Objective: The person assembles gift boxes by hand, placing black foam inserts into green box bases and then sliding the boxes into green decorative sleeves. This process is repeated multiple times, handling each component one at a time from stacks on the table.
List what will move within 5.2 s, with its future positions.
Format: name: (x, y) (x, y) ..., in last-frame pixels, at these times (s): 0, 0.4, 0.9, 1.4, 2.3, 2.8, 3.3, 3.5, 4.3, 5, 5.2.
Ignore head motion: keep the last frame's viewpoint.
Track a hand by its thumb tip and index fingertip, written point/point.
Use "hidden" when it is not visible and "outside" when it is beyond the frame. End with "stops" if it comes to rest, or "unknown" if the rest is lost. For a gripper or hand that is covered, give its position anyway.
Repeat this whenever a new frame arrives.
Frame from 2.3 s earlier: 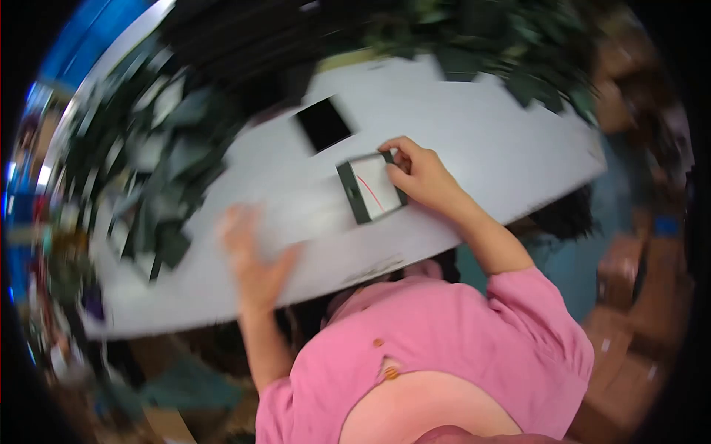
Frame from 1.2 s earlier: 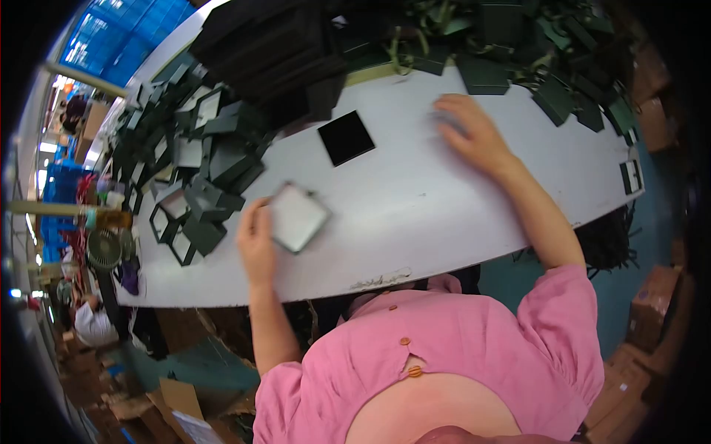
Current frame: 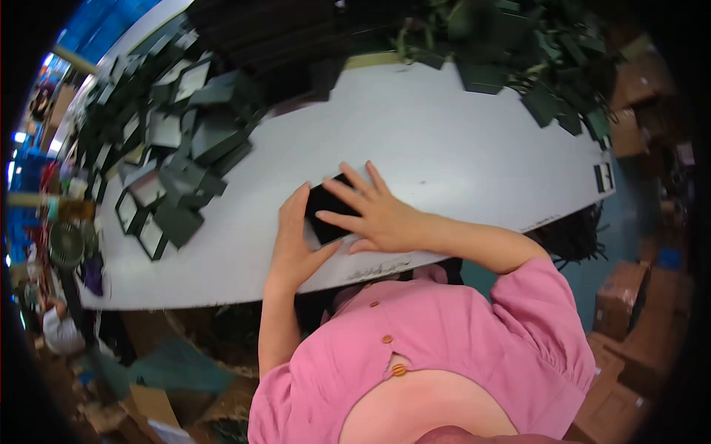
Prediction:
black foam insert: (332, 209) (313, 210) (302, 219) (274, 231) (333, 200) (351, 231) hidden hidden hidden hidden hidden
green box base: (331, 212) (314, 211) (302, 221) (273, 233) (330, 203) (348, 234) hidden hidden hidden hidden hidden
green sleeve with ribbon handles: (481, 75) (474, 69) (397, 202) (387, 199) (389, 201) (390, 214) (236, 260) (188, 299) hidden hidden hidden
green box base: hidden hidden hidden hidden hidden hidden hidden hidden (279, 230) (342, 228) (341, 228)
black foam insert: hidden hidden hidden hidden hidden hidden hidden hidden (327, 137) (343, 216) (342, 224)
left hand: (335, 244)/(305, 185) (296, 241)/(307, 216) (302, 248)/(294, 225) (298, 249)/(266, 229) (344, 226)/(309, 186) (353, 264)/(336, 201) (255, 276)/(213, 241) (205, 302)/(167, 277) (292, 259)/(255, 218) (344, 260)/(302, 192) (345, 255)/(320, 202)
right hand: (351, 253)/(322, 218) (460, 77)/(492, 57) (427, 222)/(385, 185) (361, 191)/(348, 174) (407, 192)/(394, 186) (415, 183)/(399, 181) (317, 120)/(309, 77) (303, 113)/(283, 78) (348, 157)/(329, 125) (367, 242)/(342, 208) (369, 260)/(344, 226)

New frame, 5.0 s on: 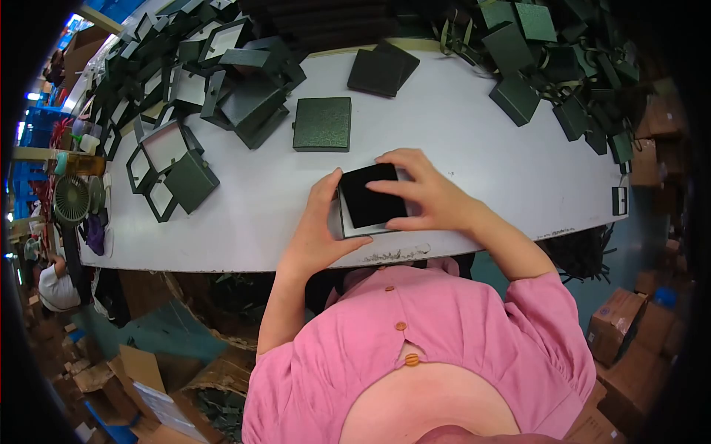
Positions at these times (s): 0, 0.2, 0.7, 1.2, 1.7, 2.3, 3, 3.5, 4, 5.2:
green box base: (368, 208) (367, 207) (339, 199) (338, 195) (339, 192) (366, 194) (308, 241) hidden hidden hidden
black foam insert: (372, 195) (368, 203) (339, 198) (340, 195) (339, 191) (366, 193) (310, 240) hidden hidden hidden
green sleeve with ribbon handles: (515, 99) (515, 99) (481, 123) (439, 202) (442, 205) (431, 222) (372, 222) (263, 222) (220, 225) (220, 225)
green box base: (322, 123) (322, 123) (322, 123) (322, 123) (322, 123) (322, 123) (322, 123) (322, 123) (326, 113) (360, 187)
black foam insert: (375, 73) (375, 73) (375, 73) (375, 73) (375, 73) (375, 73) (375, 73) (375, 73) (393, 52) (362, 184)
green sleeve with ribbon handles: (508, 49) (508, 49) (508, 49) (508, 49) (508, 49) (508, 49) (508, 49) (508, 49) (508, 49) (507, 75)
left hand: (365, 240)/(331, 164) (366, 236)/(349, 178) (319, 224)/(320, 211) (354, 230)/(324, 202) (348, 223)/(355, 198) (371, 235)/(363, 189) (324, 288)/(278, 210) (272, 254)/(234, 203) (328, 138)/(321, 96) (358, 222)/(376, 198)
right hand: (392, 225)/(372, 187) (390, 243)/(370, 205) (481, 158)/(487, 97) (415, 163)/(420, 148) (447, 200)/(436, 179) (437, 260)/(440, 233) (404, 256)/(380, 230) (377, 119)/(368, 75) (418, 73)/(422, 53) (514, 96)/(503, 56)

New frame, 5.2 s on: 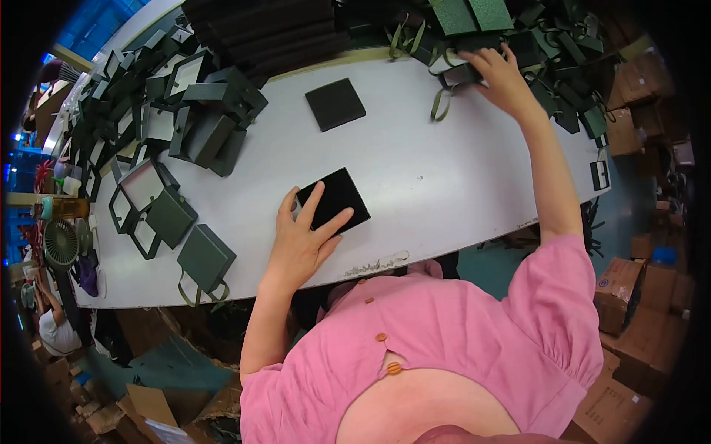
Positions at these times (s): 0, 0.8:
green box base: (332, 203) (296, 215)
black foam insert: (332, 201) (296, 215)
green sleeve with ribbon handles: (463, 71) (408, 178)
left hand: (333, 239)/(347, 213) (307, 245)/(309, 220)
right hand: (475, 90)/(459, 52) (372, 151)/(362, 141)

